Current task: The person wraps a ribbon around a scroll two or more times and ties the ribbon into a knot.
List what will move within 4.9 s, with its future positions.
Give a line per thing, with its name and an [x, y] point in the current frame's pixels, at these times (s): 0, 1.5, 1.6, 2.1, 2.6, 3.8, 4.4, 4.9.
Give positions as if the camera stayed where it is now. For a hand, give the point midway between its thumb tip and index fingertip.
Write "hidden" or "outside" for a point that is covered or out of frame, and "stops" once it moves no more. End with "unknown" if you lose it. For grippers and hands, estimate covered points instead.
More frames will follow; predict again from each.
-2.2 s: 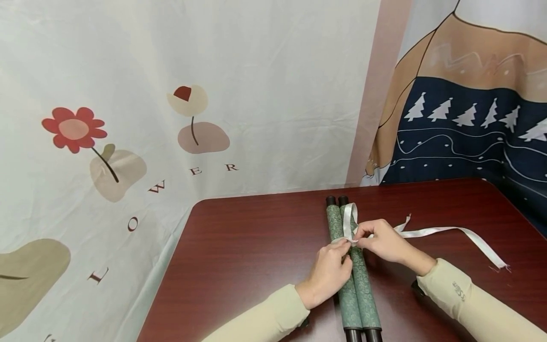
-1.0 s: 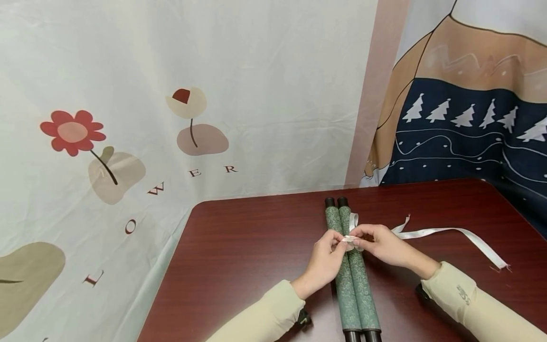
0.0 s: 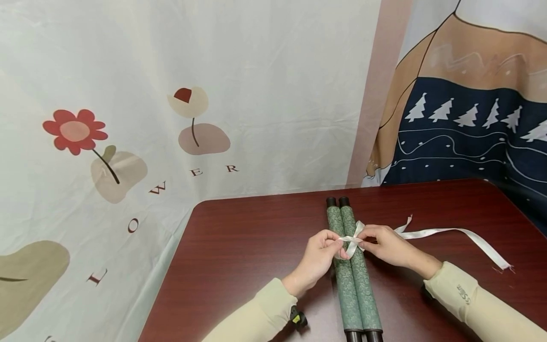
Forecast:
left hand: [336, 243] [326, 240] [325, 239] [324, 238] [322, 239] [296, 241] [265, 241] [249, 248]
right hand: [350, 245] [355, 248] [355, 248] [350, 241] [356, 241] [381, 243] [395, 244] [407, 244]

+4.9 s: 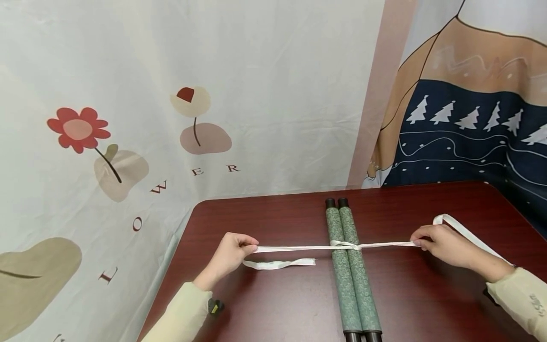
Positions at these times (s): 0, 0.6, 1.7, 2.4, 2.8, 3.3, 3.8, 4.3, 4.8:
left hand: [250, 248] [247, 253] [238, 256] [306, 243] [317, 252] [311, 256] [315, 235] [320, 226] [326, 228]

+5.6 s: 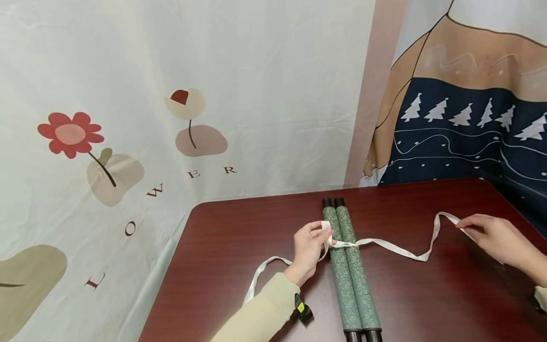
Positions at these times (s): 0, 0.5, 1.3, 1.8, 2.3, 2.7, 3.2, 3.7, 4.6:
right hand: [456, 229] [479, 248] [472, 255] [444, 242] [389, 226] [352, 224] [325, 219] [325, 221] [329, 226]

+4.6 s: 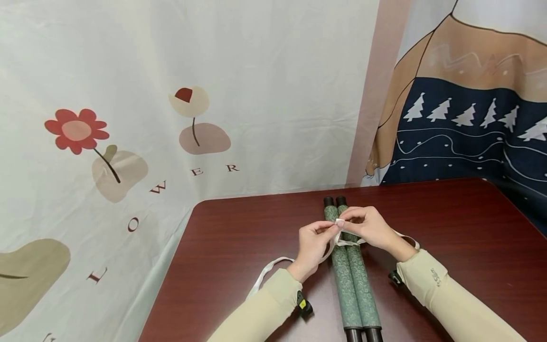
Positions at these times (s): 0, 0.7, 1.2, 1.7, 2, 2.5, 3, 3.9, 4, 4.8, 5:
left hand: [331, 225] [318, 223] [315, 232] [302, 234] [300, 244] [314, 258] [347, 272] [375, 293] [366, 280] [335, 233] [336, 236]

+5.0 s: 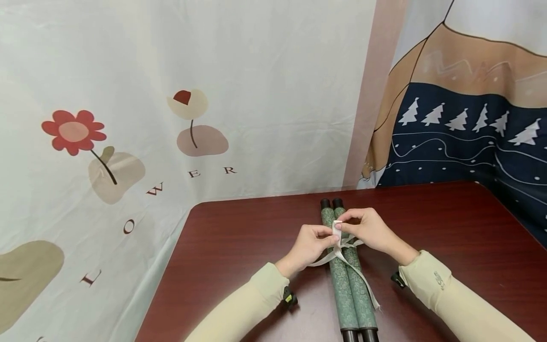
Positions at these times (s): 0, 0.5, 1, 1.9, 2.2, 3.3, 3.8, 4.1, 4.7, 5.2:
white ribbon: [339, 247] [337, 249] [340, 248] [343, 249] [344, 249] [351, 246] stops
right hand: [329, 226] [333, 250] [340, 262] [376, 261] [384, 257] [435, 253] [456, 254] [468, 257] unknown

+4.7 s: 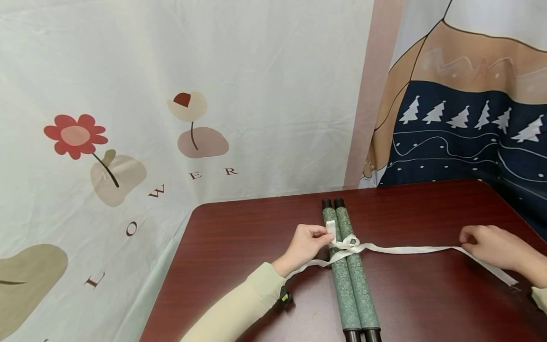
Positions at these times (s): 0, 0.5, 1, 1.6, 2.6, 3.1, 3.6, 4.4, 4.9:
left hand: [327, 237] [328, 238] [327, 238] [329, 240] [352, 275] [344, 284] [344, 265] [343, 241] [343, 232]

